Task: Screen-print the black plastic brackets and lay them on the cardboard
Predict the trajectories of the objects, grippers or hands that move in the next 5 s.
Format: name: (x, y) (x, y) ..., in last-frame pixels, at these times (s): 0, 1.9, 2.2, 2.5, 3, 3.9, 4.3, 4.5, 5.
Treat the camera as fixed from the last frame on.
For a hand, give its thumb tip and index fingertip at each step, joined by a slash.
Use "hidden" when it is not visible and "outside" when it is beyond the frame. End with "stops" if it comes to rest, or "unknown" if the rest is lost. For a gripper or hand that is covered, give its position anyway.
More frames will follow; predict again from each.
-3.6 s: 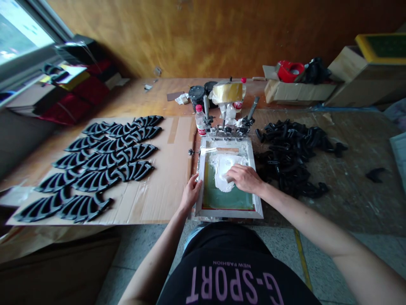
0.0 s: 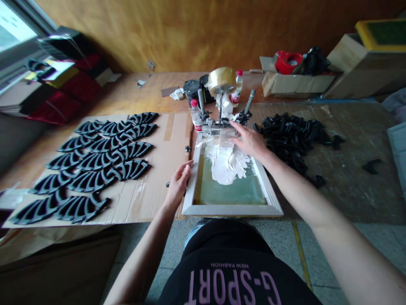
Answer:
screen printing frame: (229, 174) (229, 171) (226, 173) (225, 172) (226, 174) (239, 119) (239, 119) (239, 119) (229, 172)
small squeegee: (227, 137) (227, 136) (225, 155) (229, 181) (224, 153) hidden hidden hidden (226, 137)
black plastic bracket: hidden hidden hidden hidden hidden (192, 187) (158, 194) (160, 197) (160, 197)
black plastic bracket: hidden hidden hidden hidden hidden hidden (262, 160) (231, 173) hidden
left hand: (190, 166)/(193, 163) (187, 167)/(195, 166) (200, 179)/(196, 171) (199, 179)/(197, 172) (199, 178)/(195, 169) (193, 184)/(197, 189) (167, 190)/(164, 204) (170, 164)/(172, 173) (186, 167)/(193, 165)
right hand: (235, 138)/(233, 124) (249, 158)/(243, 160) (225, 159)/(224, 154) (233, 181)/(229, 183) (223, 159)/(219, 149) (231, 173)/(230, 175) (258, 164)/(256, 160) (239, 170)/(233, 166) unknown

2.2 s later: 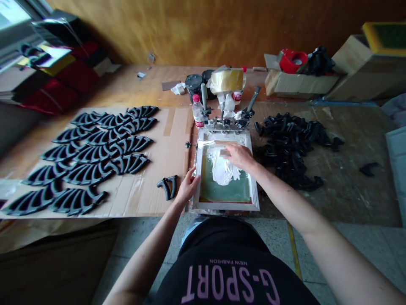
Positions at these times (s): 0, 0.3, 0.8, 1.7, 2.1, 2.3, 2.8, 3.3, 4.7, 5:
screen printing frame: (226, 170) (225, 170) (226, 171) (243, 115) (243, 115) (243, 115) (231, 169) (225, 170) (245, 119) (245, 119)
small squeegee: (226, 152) (230, 178) (225, 150) hidden hidden hidden (229, 134) (225, 173) (230, 106) (230, 106)
black plastic bracket: hidden hidden hidden (192, 183) (157, 190) stops
black plastic bracket: hidden hidden hidden hidden (263, 159) (232, 170) hidden hidden (208, 181) (148, 202)
left hand: (200, 176)/(196, 168) (199, 176)/(197, 169) (199, 174)/(195, 166) (193, 180)/(196, 185) (166, 186)/(162, 199) (170, 160)/(172, 169) (187, 163)/(194, 161) (200, 177)/(195, 169) (207, 179)/(214, 184) (155, 197)/(158, 203)
right hand: (226, 156)/(225, 151) (233, 178)/(229, 181) (224, 156)/(220, 146) (231, 170)/(230, 173) (258, 163)/(257, 158) (240, 167)/(234, 163) unknown

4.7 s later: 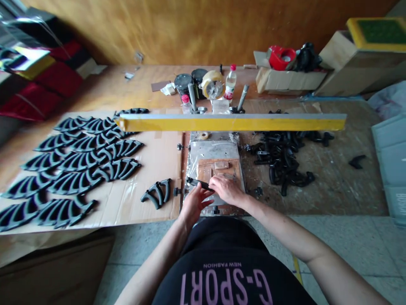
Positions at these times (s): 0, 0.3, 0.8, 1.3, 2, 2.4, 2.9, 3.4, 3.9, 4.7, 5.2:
screen printing frame: (227, 125) (227, 125) (227, 125) (222, 170) (219, 171) (220, 171) (237, 118) (242, 115) stops
small squeegee: (220, 107) (220, 107) (220, 107) (220, 107) (222, 172) (217, 153) hidden hidden hidden hidden hidden
black plastic bracket: (167, 188) (167, 188) (167, 188) (167, 188) (167, 188) (167, 188) (167, 188) (167, 188) (162, 189) (156, 186) (143, 190)
black plastic bracket: (159, 191) (159, 191) (159, 191) (159, 191) (159, 191) (159, 191) (159, 191) (159, 191) (152, 196) (144, 189) (133, 191)
black plastic bracket: (151, 197) (151, 197) (151, 197) (151, 197) (151, 197) (151, 197) (151, 197) (151, 197) (144, 203) (134, 193) (122, 191)
black plastic bracket: (200, 184) (140, 209) (141, 205) (141, 205) (141, 205) (141, 205) (141, 205) (141, 205) (134, 211) (123, 198) (108, 193)
black plastic bracket: hidden hidden (225, 171) hidden hidden hidden (220, 172) (162, 203) (126, 219) (112, 205) (94, 198)
left hand: (200, 182)/(206, 186) (147, 203)/(152, 209) (158, 159)/(163, 163) (177, 167)/(186, 165) (191, 178)/(190, 172) (189, 176)/(187, 169) (159, 132)/(177, 130) (162, 195)/(171, 199) (143, 208)/(154, 216) (163, 196)/(154, 190) (139, 206)/(134, 195)
right hand: (216, 179)/(216, 180) (259, 165)/(254, 164) (232, 167)/(229, 165) (253, 152)/(247, 148) (225, 176)/(221, 178) (218, 159)/(213, 148) (229, 168)/(234, 167) (175, 201)/(177, 197) (161, 188)/(168, 189) (160, 192)/(162, 187) (161, 199)/(159, 195)

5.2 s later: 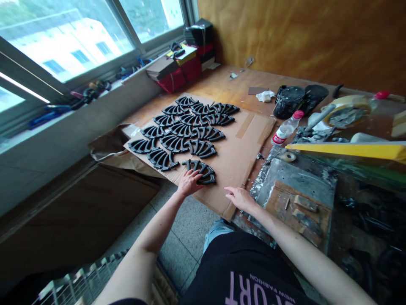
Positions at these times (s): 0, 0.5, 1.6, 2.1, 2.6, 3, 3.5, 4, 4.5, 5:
screen printing frame: (358, 158) (358, 158) (358, 158) (358, 158) (358, 158) (358, 158) (295, 207) (294, 206) (302, 210) outside
small squeegee: hidden hidden (367, 149) (367, 149) (367, 149) (367, 149) (367, 149) (332, 219) (359, 237) outside
black plastic bracket: (212, 176) (203, 168) stops
black plastic bracket: (207, 173) (197, 165) stops
black plastic bracket: (201, 169) (192, 162) (195, 165) stops
black plastic bracket: (195, 165) (185, 160) (191, 164) stops
black plastic bracket: (188, 164) (179, 160) (187, 164) stops
black plastic bracket: hidden hidden hidden outside outside (341, 230) hidden hidden hidden (366, 238)
left hand: (203, 186)/(203, 175) (198, 176)/(194, 167) (220, 187)/(220, 179) (229, 184)/(224, 179) (242, 186)/(237, 182) (301, 161)/(291, 154) (288, 188)/(283, 189) (269, 197)/(265, 184) (275, 198)/(268, 184) (321, 151)/(319, 155)
right hand: (227, 196)/(224, 189) (229, 202)/(228, 201) (232, 197)/(232, 198) outside outside (318, 221)/(307, 212) (372, 226)/(355, 216) (319, 215)/(311, 214) (313, 220)/(307, 214) unknown

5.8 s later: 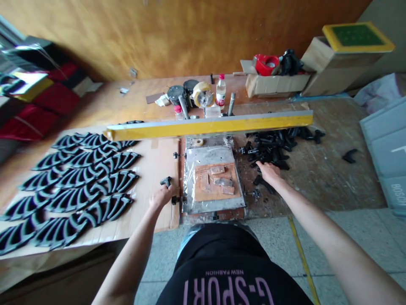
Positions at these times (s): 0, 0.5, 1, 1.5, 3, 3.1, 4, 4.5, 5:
screen printing frame: (211, 127) (211, 127) (214, 178) (215, 176) (219, 127) (219, 127) (218, 174) stops
small squeegee: (213, 112) (213, 112) (213, 112) (210, 184) (213, 113) (213, 113) (213, 113) (212, 179) (210, 178)
black plastic bracket: (167, 182) (161, 188) stops
black plastic bracket: (259, 165) (217, 177) hidden hidden (157, 185) (151, 191) (148, 194) stops
left hand: (176, 184)/(172, 190) (155, 138)/(168, 139) (181, 182)/(181, 174) (188, 184)/(186, 177) (169, 185)/(172, 191) (163, 186)/(165, 192) (170, 172)/(181, 170) (188, 184)/(186, 178) (188, 184)/(186, 178)
right hand: (266, 170)/(258, 164) (218, 174)/(226, 174) (243, 154)/(243, 151) (223, 181)/(218, 185) (248, 180)/(245, 176) (263, 181)/(258, 176) unknown

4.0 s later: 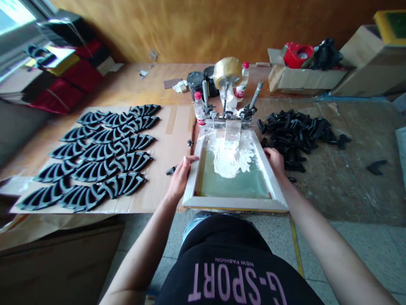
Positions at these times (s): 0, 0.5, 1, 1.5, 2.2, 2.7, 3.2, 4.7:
screen printing frame: (232, 167) (227, 168) (227, 167) (244, 137) (250, 114) (250, 114) (232, 167) (245, 141)
small squeegee: (233, 132) (226, 170) (227, 168) (234, 117) stops
black plastic bracket: hidden hidden hidden (231, 169) (162, 179) (168, 179) stops
black plastic bracket: (291, 179) (291, 179) (291, 179) (289, 179) (287, 179) (234, 169) hidden (229, 168)
left hand: (188, 157)/(197, 157) (200, 173)/(198, 166) (201, 172)/(199, 167) (163, 126)/(187, 124) (174, 175)/(176, 184) unknown

